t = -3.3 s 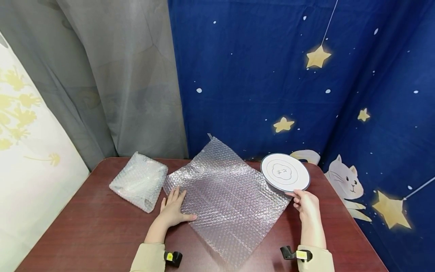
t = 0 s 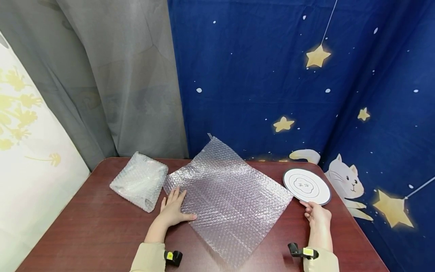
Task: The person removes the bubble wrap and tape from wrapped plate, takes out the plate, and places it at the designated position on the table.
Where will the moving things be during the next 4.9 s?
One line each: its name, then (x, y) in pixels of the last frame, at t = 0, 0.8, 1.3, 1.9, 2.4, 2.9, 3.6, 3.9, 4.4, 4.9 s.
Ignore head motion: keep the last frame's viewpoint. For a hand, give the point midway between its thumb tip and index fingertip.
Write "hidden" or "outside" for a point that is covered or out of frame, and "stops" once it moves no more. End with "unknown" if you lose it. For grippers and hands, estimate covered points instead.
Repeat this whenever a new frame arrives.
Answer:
right hand: (306, 202) (305, 203) (306, 202) (309, 204) (313, 200) (306, 189) (282, 182) (267, 182) (247, 183) (224, 192)

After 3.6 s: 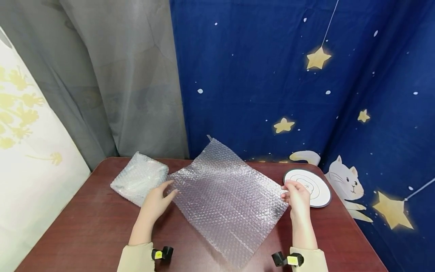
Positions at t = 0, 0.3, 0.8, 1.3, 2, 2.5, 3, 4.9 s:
left hand: (170, 186) (166, 186) (150, 188) (133, 186) (120, 182) (113, 180) (108, 179) (107, 177)
right hand: (282, 183) (267, 183) (247, 184) (224, 193) (198, 196) (184, 193) (175, 190) (154, 189)

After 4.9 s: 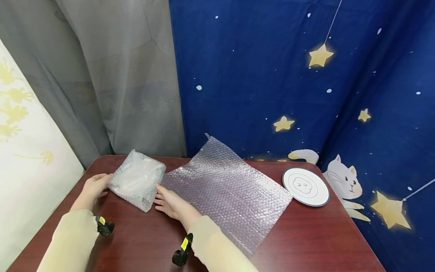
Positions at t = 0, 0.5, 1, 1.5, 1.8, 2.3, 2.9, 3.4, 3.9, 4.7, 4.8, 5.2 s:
creased translucent bubble wrap: (137, 179) (138, 179) (137, 179) (135, 179) (132, 181) (127, 179) (126, 174) (140, 175) (154, 176) (168, 178) (170, 178) (178, 182)
white plate with green lettered rim: (138, 178) (138, 178) (138, 178) (136, 179) (133, 180) (128, 179) (127, 173) (140, 174) (154, 175) (167, 177) (169, 178) (177, 181)
left hand: (102, 176) (106, 177) (105, 181) (105, 185) (103, 186) (97, 186) (97, 180) (109, 179) (123, 180) (137, 185) (139, 185) (147, 189)
right hand: (151, 189) (150, 186) (151, 185) (151, 185) (151, 185) (148, 185) (150, 180) (159, 180) (173, 179) (186, 182) (187, 182) (195, 185)

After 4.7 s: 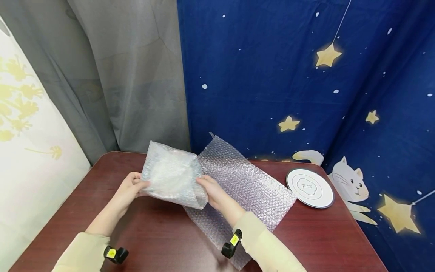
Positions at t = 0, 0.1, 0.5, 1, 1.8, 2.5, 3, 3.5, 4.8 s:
creased translucent bubble wrap: (173, 175) (175, 176) (182, 179) (191, 182) (208, 185) (221, 187) (226, 188) stops
white plate with green lettered rim: (172, 175) (174, 175) (182, 179) (190, 182) (207, 185) (221, 187) (225, 188) stops
left hand: (142, 181) (144, 182) (152, 186) (159, 190) (177, 193) (192, 194) (197, 195) stops
right hand: (190, 180) (192, 180) (199, 183) (206, 185) (224, 191) (237, 193) (240, 194) stops

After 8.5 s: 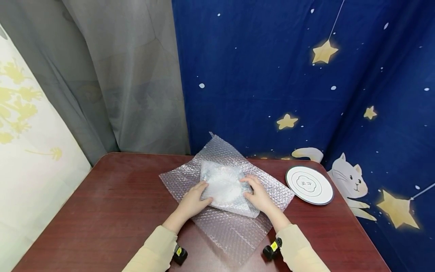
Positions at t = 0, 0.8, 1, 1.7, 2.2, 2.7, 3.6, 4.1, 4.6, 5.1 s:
left hand: (206, 191) (197, 187) (194, 187) (183, 184) (176, 186) (175, 192) (173, 195) (173, 198) stops
right hand: (238, 188) (240, 192) (241, 195) (241, 200) (242, 200) (243, 198) (252, 189) (260, 185) (265, 186) (273, 187)

